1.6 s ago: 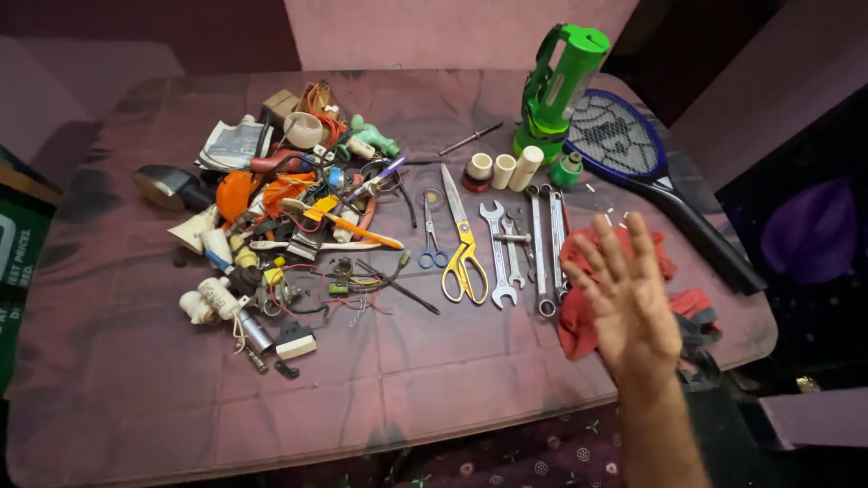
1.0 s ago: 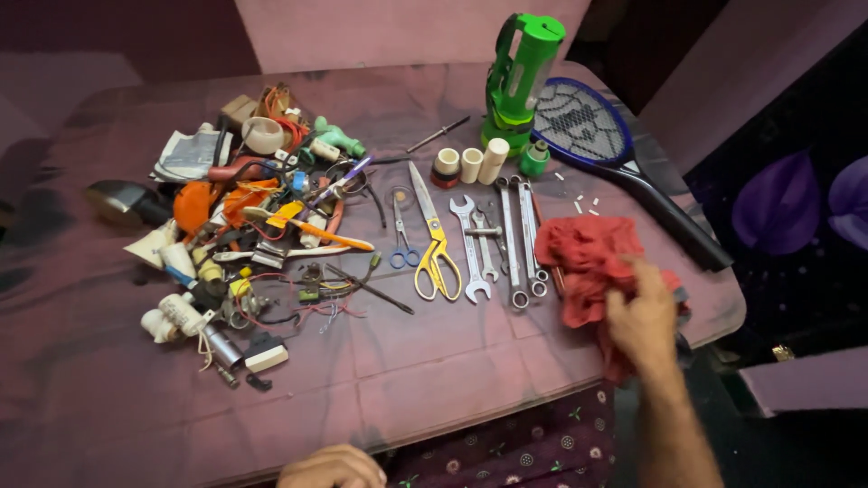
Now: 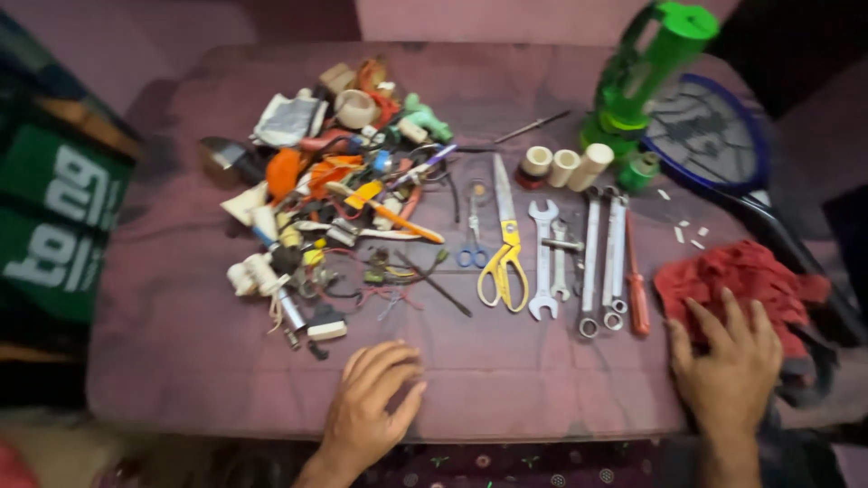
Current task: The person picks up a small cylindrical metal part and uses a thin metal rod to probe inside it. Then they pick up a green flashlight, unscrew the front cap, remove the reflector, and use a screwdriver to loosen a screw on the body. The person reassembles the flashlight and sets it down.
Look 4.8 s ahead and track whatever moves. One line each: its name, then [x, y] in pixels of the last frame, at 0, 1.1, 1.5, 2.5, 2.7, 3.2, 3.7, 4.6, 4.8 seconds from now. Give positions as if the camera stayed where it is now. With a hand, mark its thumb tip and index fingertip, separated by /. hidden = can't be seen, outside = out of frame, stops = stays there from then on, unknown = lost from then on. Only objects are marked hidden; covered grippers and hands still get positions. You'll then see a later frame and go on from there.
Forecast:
red cloth with dark trim: [743, 291] [770, 342] stops
cylindrical metal socket: [290, 309] [290, 309] [290, 309] [290, 309] [290, 309] [290, 309] [201, 324] [506, 371] [517, 383]
left hand: [418, 386]/[412, 370] [417, 389]/[408, 372] [337, 325]/[306, 284] [238, 302]/[218, 267] [237, 310]/[228, 285] [294, 298]/[261, 299] [269, 301]/[257, 295] [493, 371]/[496, 345] [511, 388]/[515, 358]
right hand: [672, 323]/[693, 309] [670, 337]/[676, 326] [675, 324]/[677, 319] [668, 325]/[675, 317] [669, 326]/[676, 318] [667, 329]/[679, 319] [666, 325]/[675, 315] [506, 392]/[527, 349] [530, 376]/[530, 364]

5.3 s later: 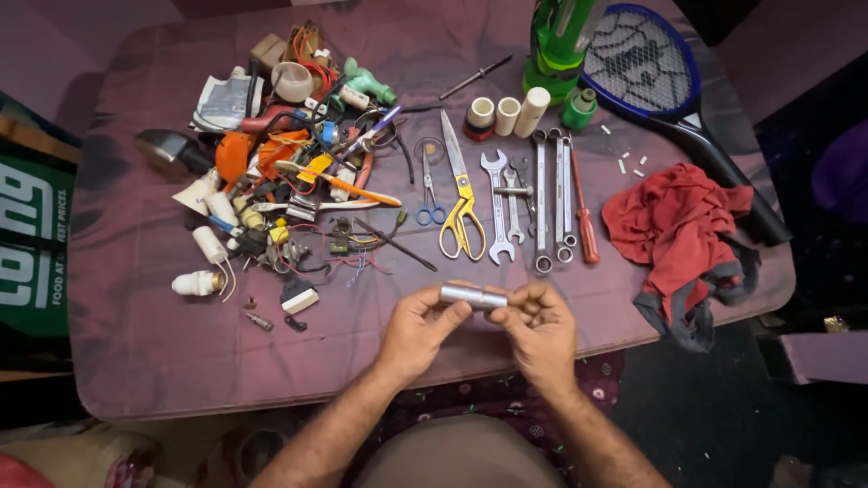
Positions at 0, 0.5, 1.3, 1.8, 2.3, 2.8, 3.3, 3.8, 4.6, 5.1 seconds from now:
cylindrical metal socket: [473, 297] [474, 294] [476, 300] [477, 307] [470, 306] [468, 313] [475, 317] [475, 303] [472, 269] [473, 282]
left hand: [467, 306]/[477, 295] [452, 291]/[474, 301] [448, 289]/[467, 296] [449, 292]/[468, 308] [447, 295]/[467, 309] [458, 316]/[472, 318] [439, 293]/[473, 306] [447, 274]/[441, 261] [388, 255]/[442, 240] [458, 314]/[449, 296]
right hand: [501, 310]/[513, 300] [498, 315]/[506, 308] [487, 323]/[502, 299] [481, 324]/[499, 314] [486, 326]/[511, 312] [485, 330]/[499, 318] [494, 342]/[495, 307] [486, 309]/[467, 290] [473, 270]/[464, 248] [503, 273]/[471, 268]

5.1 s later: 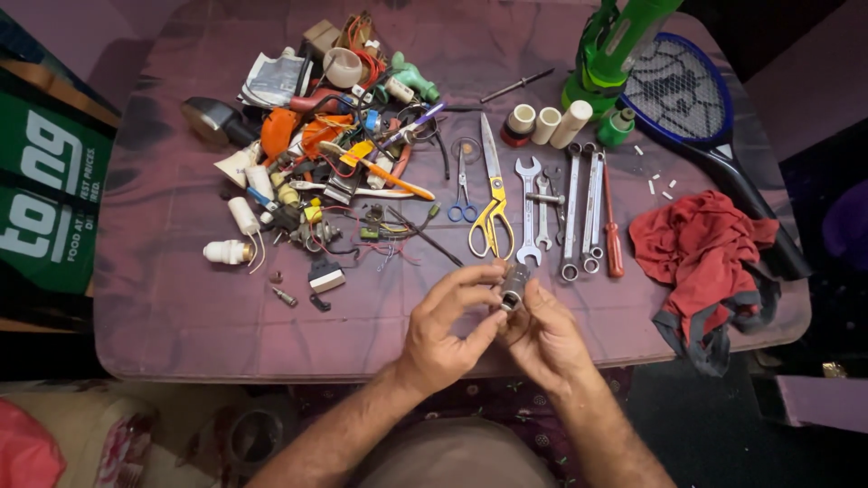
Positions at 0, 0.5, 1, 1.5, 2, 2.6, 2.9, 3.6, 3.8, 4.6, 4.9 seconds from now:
cylindrical metal socket: [514, 286] [515, 285] [512, 293] [500, 300] [495, 308] [501, 312] [490, 353] [495, 377] [487, 354] [503, 329] [490, 332]
left hand: [500, 316]/[494, 296] [495, 319]/[501, 293] [464, 329]/[491, 305] [464, 325]/[478, 307] [468, 337]/[480, 316] [483, 344]/[471, 326] [495, 372]/[493, 340] [502, 386]/[495, 355] [486, 375]/[489, 360] [482, 360]/[479, 339] [464, 359]/[466, 345]
right hand: [538, 281]/[505, 273] [530, 285]/[507, 265] [519, 289]/[503, 287] [516, 289]/[493, 305] [517, 292]/[490, 304] [528, 295]/[494, 302] [503, 319]/[476, 332] [481, 332]/[460, 360] [492, 317]/[470, 341] [516, 321]/[500, 324] [509, 321]/[489, 335]

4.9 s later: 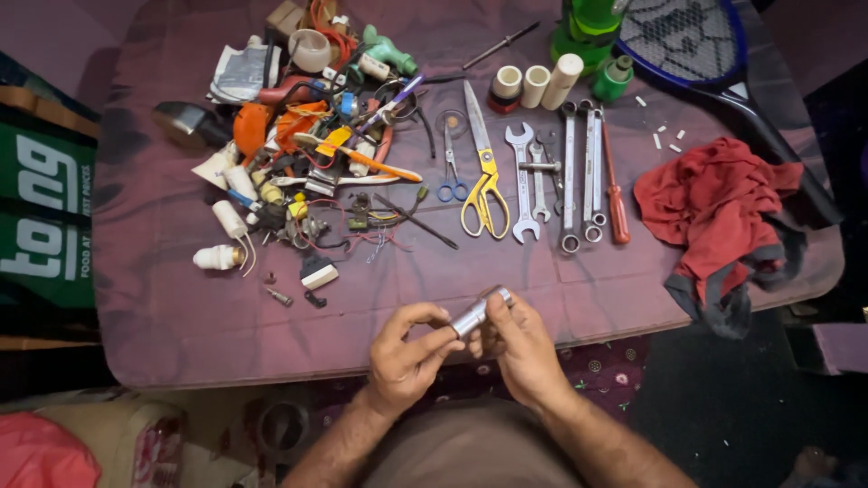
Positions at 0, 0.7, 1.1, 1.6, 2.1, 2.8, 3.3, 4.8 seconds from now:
cylindrical metal socket: [479, 312] [422, 331] [388, 309] [393, 307] [396, 305] [397, 307] [396, 307] [384, 302]
thin dark metal rod: [416, 222] [416, 222] [397, 216] [421, 202] [500, 304] [471, 324] [468, 324] [451, 329]
left hand: [453, 342]/[452, 328] [443, 339]/[426, 311] [407, 311]/[387, 287] [395, 312]/[390, 289] [396, 312]/[391, 287] [396, 311]/[393, 289] [394, 310]/[391, 287] [397, 301]/[383, 281]
right hand: [498, 299]/[480, 314] [447, 303]/[438, 336] [408, 233]/[414, 209] [426, 232]/[418, 223] [483, 307]/[474, 301] [443, 321]/[441, 316] [441, 320]/[435, 313] [429, 326]/[423, 315]

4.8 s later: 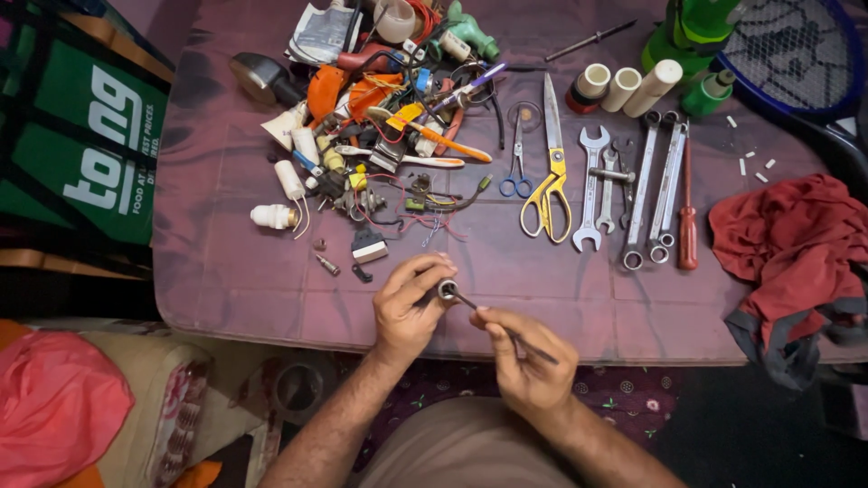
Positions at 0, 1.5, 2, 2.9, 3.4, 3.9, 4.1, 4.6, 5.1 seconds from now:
cylindrical metal socket: [446, 289] [442, 286] [441, 283] [421, 301] [419, 300] [417, 299] [424, 300] [434, 305] [429, 291]
thin dark metal rod: [505, 327] [512, 292] [523, 284] [460, 183] [392, 177] [412, 174] [477, 185] [492, 306] [471, 206]
left hand: [459, 289]/[450, 267] [452, 286]/[446, 264] [458, 293]/[443, 264] [432, 297]/[430, 303] [432, 299]/[429, 300] [432, 298]/[428, 299] [440, 316]/[429, 300] [449, 318]/[438, 298] [443, 297]/[438, 274]
right hand: [493, 322]/[488, 309] [521, 293]/[501, 289] [543, 285]/[520, 279] [474, 181]/[456, 175] [382, 179]/[372, 177] [411, 174]/[398, 169] [480, 183]/[467, 180] [470, 305]/[468, 301] [480, 212]/[466, 198]

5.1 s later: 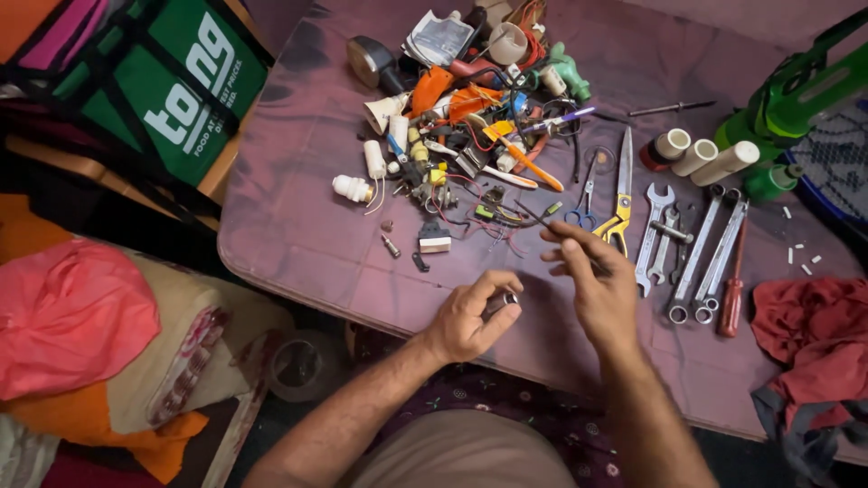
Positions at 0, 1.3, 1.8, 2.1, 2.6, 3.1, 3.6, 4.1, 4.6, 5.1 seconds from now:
cylindrical metal socket: [503, 300] [495, 324] [538, 309] [538, 316] [539, 318] [540, 317] [540, 315] [540, 313] [536, 312] [533, 306]
thin dark metal rod: [559, 235] [483, 219] stops
short metal bolt-like bar: [671, 232] [671, 232] [671, 232] [671, 232] [671, 232] [695, 228] [576, 314] [564, 315] [552, 312] [541, 300]
left hand: [516, 309]/[515, 287] [488, 329]/[510, 309] [532, 326]/[533, 286] [521, 318]/[535, 294] [522, 319]/[541, 298] [525, 317]/[540, 298] [529, 320]/[541, 298] [532, 322]/[541, 297] [529, 321]/[540, 295] [534, 320]/[536, 291]
right hand: [569, 241]/[555, 226] [496, 341]/[499, 303] [538, 319]/[548, 291] [540, 326]/[547, 296] [660, 287]/[673, 273] [702, 236]/[710, 228] [587, 333]/[597, 309] [584, 337]/[574, 315] [561, 331]/[562, 308] [543, 332]/[574, 282]

